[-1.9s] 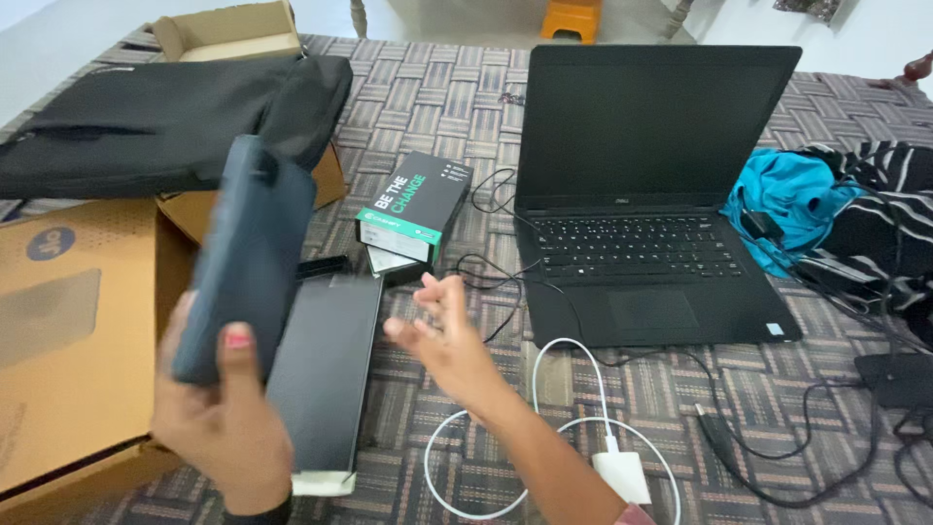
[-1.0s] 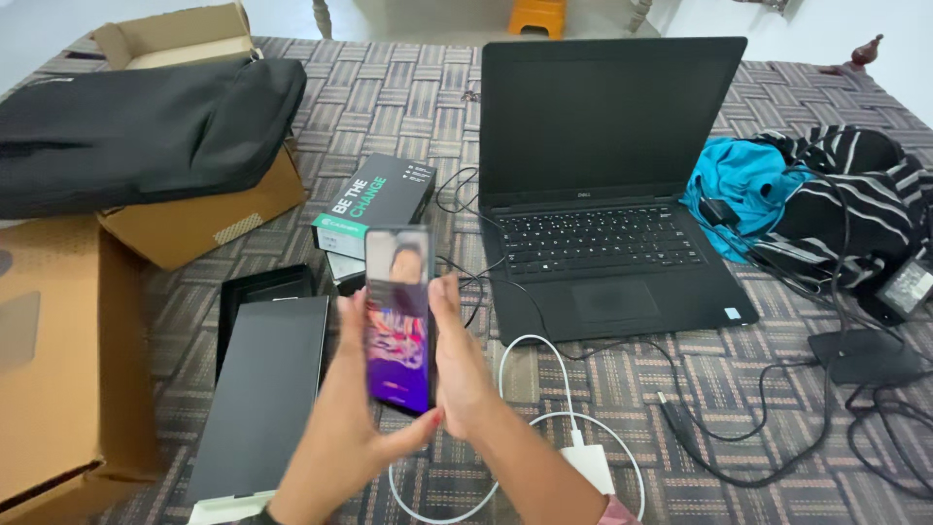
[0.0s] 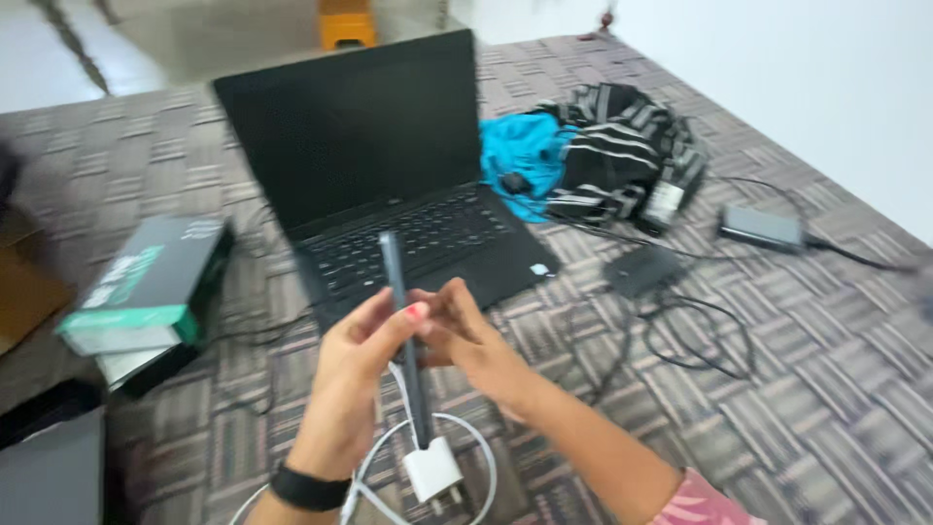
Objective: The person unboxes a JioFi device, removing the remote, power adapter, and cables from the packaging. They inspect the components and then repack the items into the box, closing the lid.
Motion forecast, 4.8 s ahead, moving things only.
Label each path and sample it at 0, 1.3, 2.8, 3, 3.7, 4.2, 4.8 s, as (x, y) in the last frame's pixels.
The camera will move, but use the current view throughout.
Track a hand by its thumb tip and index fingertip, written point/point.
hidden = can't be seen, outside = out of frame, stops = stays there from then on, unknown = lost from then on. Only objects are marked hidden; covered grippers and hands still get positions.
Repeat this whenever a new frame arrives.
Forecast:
dark blue smartphone: (405, 338) (712, 252) (718, 299) stops
white phone charger with cable: (432, 470) (432, 470) (562, 343) (709, 311) (744, 337) stops
flat black packaging tray with cover: (51, 459) (51, 459) (51, 459) (51, 459) (51, 459) (24, 496) outside
left hand: (419, 308)/(430, 297) (408, 382)/(386, 340) (429, 386)/(374, 318) (457, 402)/(408, 326) (412, 389)/(378, 335) (39, 505)/outside outside
right hand: (424, 322)/(428, 308) (703, 284)/(752, 273) (563, 319)/(571, 313) (730, 262)/(756, 271) (830, 303)/(861, 287) (315, 421)/(333, 404) outside/(42, 447)

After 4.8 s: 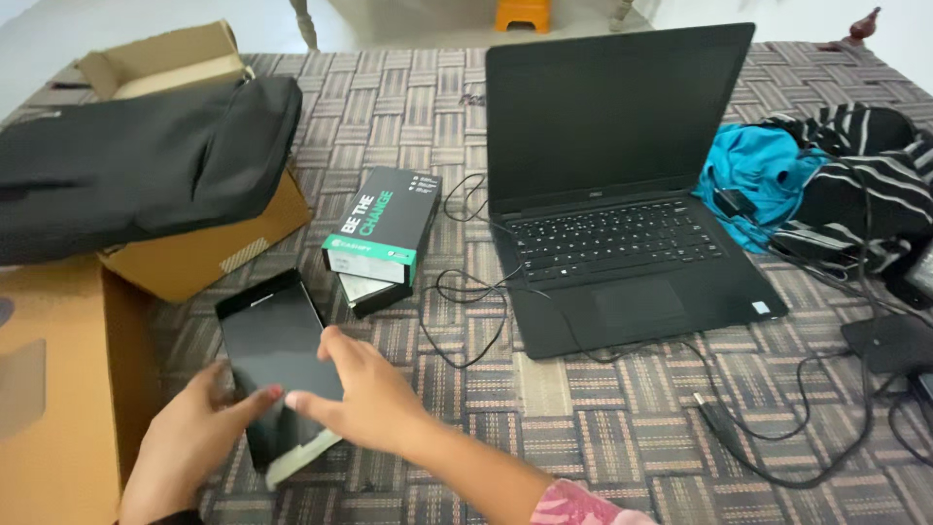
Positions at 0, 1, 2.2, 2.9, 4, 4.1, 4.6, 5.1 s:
flat black packaging tray with cover: (280, 372) (392, 187) (788, 185) outside outside hidden hidden hidden
black and green 'Be the Change' box: (382, 223) (382, 223) (607, 330) outside outside outside hidden hidden
black laptop sleeve: (138, 163) (138, 163) (138, 163) (138, 163) (138, 163) (138, 163) (139, 139) outside
left hand: (274, 392)/(240, 390) (339, 212)/(327, 211) (614, 238)/(587, 217) outside (296, 228)/(240, 198) (251, 246)/(192, 196) (111, 194)/(105, 159) (26, 49)/outside
right hand: (296, 403)/(325, 348) (420, 201)/(440, 212) (733, 269)/(731, 236) outside (475, 276)/(487, 243) (399, 272)/(398, 232) (276, 188)/(238, 138) (273, 19)/outside

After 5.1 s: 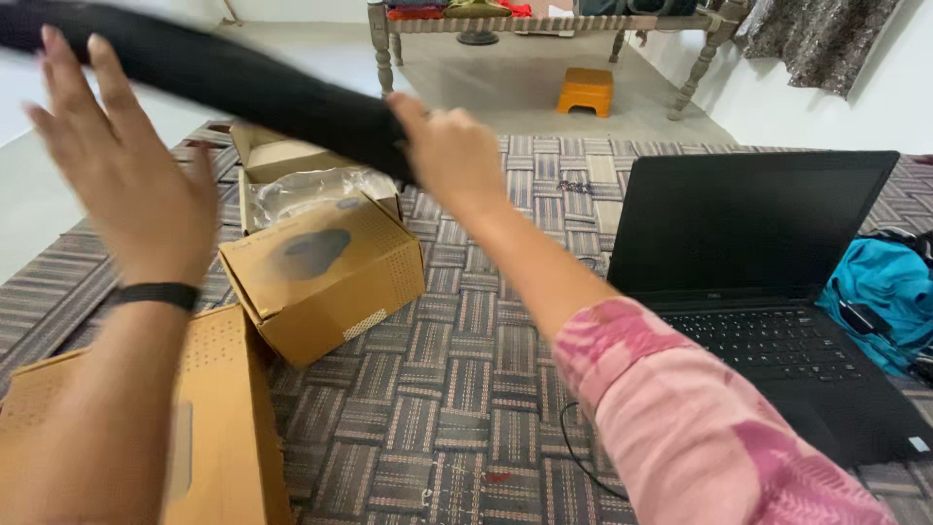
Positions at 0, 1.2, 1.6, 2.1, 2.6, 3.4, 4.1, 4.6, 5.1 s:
black laptop sleeve: (233, 85) (514, 170) stops
small brown Jio set-top box carton: (324, 274) (411, 273) (419, 274) (468, 366) (466, 408) (433, 408) (454, 435) (430, 409) (468, 472)
tan paper sleeve: hidden hidden hidden hidden hidden hidden (409, 378) (409, 372) (433, 362)
left hand: (202, 160)/(126, 92) (331, 271)/(290, 280) (354, 289)/(312, 273) (344, 351)/(292, 344) (378, 371)/(359, 399) (237, 343)/(264, 339) (426, 294)/(398, 276) (371, 354)/(318, 368) (423, 393)/(376, 371)
right hand: (409, 133)/(399, 98) (411, 267)/(459, 213) (461, 275)/(489, 268) (513, 301)/(551, 282) (522, 299)/(547, 269) (465, 298)/(489, 301) (503, 353)/(559, 309) (504, 277)/(510, 263) (515, 341)/(543, 338)

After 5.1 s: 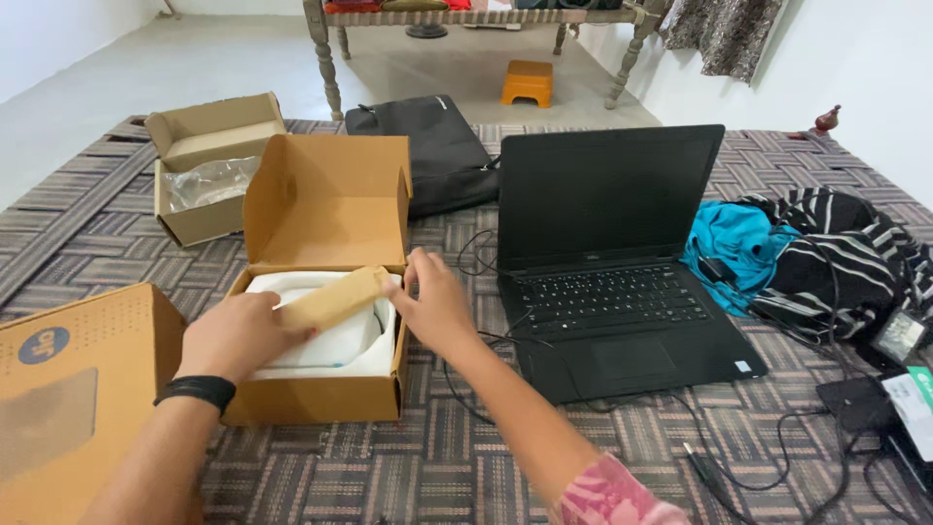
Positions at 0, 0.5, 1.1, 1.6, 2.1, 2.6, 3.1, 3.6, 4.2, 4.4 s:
tan paper sleeve: (321, 308) (292, 300) (433, 326) (417, 248) (604, 207) outside outside outside (520, 490) (507, 472)
black remote control: hidden hidden hidden (413, 389) (359, 288) (507, 351) (439, 381) (453, 371) (534, 330) (553, 322)
left hand: (313, 334)/(274, 321) (324, 292)/(320, 282) (343, 350)/(353, 333) (395, 360)/(424, 337) (313, 342)/(357, 314) (496, 390)/(491, 372) (421, 344)/(432, 339) (461, 357)/(451, 327) (538, 460)/(454, 408) (526, 436)/(471, 380)
right hand: (386, 284)/(412, 281) (406, 367)/(416, 373) (538, 289)/(550, 302) (419, 124)/(442, 63) (735, 191)/(773, 205) (526, 345)/(532, 350) (455, 394)/(471, 378) (472, 392)/(484, 384) (522, 361)/(554, 347) (540, 348)/(569, 337)

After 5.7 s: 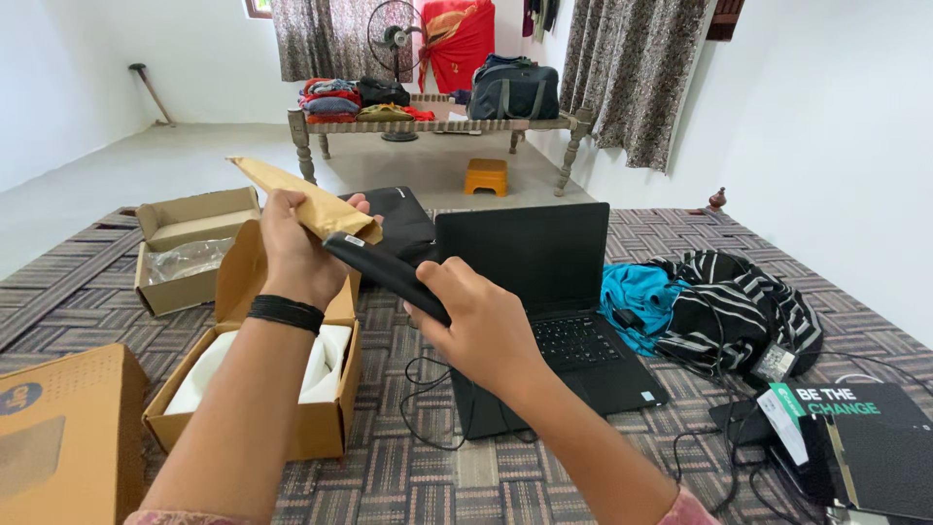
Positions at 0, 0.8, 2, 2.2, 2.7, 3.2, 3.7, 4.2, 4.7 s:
tan paper sleeve: (306, 201) (251, 191) (692, 440) (678, 429) stops
black remote control: (397, 280) (435, 296) (669, 459) (658, 437) stops
white square Jio device: (266, 367) (266, 367) (266, 367) (266, 367) (266, 367) (266, 367) (280, 353) (292, 355) (250, 288)
left hand: (298, 196)/(327, 193) (260, 203)/(269, 220) (512, 459)/(494, 426) outside/(371, 453) outside/(338, 480) (364, 521)/(351, 487) (266, 433)/(263, 428) (270, 334)/(247, 350) (218, 264)/(210, 271)
right hand: (409, 308)/(424, 281) (435, 296)/(437, 299) (611, 415)/(642, 390) (435, 495)/(443, 455) outside/(421, 503) (333, 386)/(339, 361) (291, 341)/(312, 306) (319, 335)/(344, 308) (262, 291)/(305, 278)

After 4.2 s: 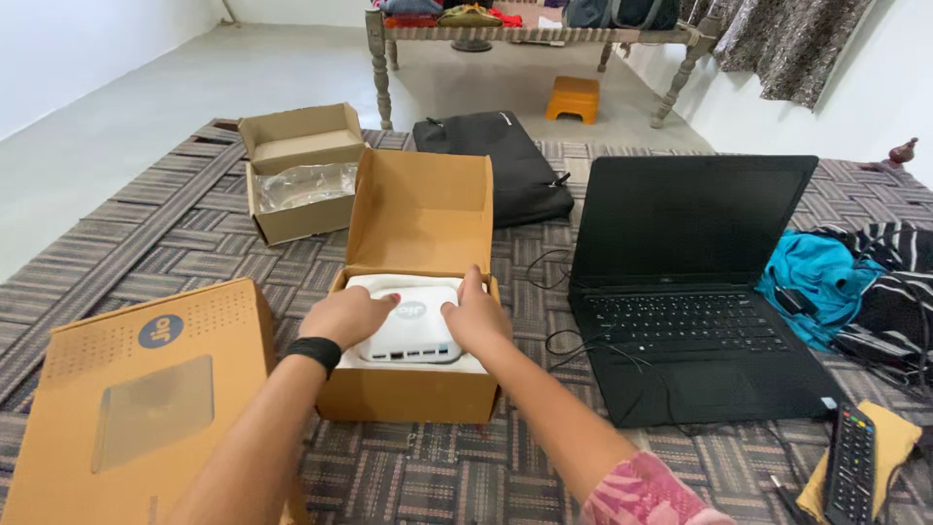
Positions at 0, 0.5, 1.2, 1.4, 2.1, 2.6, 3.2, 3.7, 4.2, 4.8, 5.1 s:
small brown Jio set-top box carton: (411, 338) (411, 338) (411, 338) (416, 352) (399, 381) (408, 372) (412, 382) stops
white square Jio device: (410, 321) (390, 256) outside outside (447, 511) stops
white insert card with two holes: hidden (415, 348) (415, 348) (415, 348) (411, 371) (417, 370) (163, 282) (181, 384) (231, 345) (231, 378) (231, 378)
white power adapter with bundled cord: hidden hidden hidden hidden hidden hidden (404, 374) (387, 377) (387, 301) (463, 322) (486, 405)
left hand: (394, 300)/(366, 313) (368, 231)/(350, 234) (389, 361)/(376, 345) (407, 383)/(400, 380) (405, 341)/(388, 344) (404, 343)/(401, 343) (197, 280)/(188, 266) (204, 405)/(205, 370) (234, 393)/(239, 364) (397, 302)/(387, 270) (484, 353)/(472, 341)
right hand: (445, 305)/(470, 275) (426, 273)/(461, 252) (465, 494)/(482, 474) (485, 493)/(503, 476) (454, 358)/(463, 356) (437, 310)/(422, 302) (413, 327)/(425, 304) (402, 402)/(377, 344) (384, 300)/(418, 274) (458, 303)/(448, 292) (464, 384)/(472, 324)

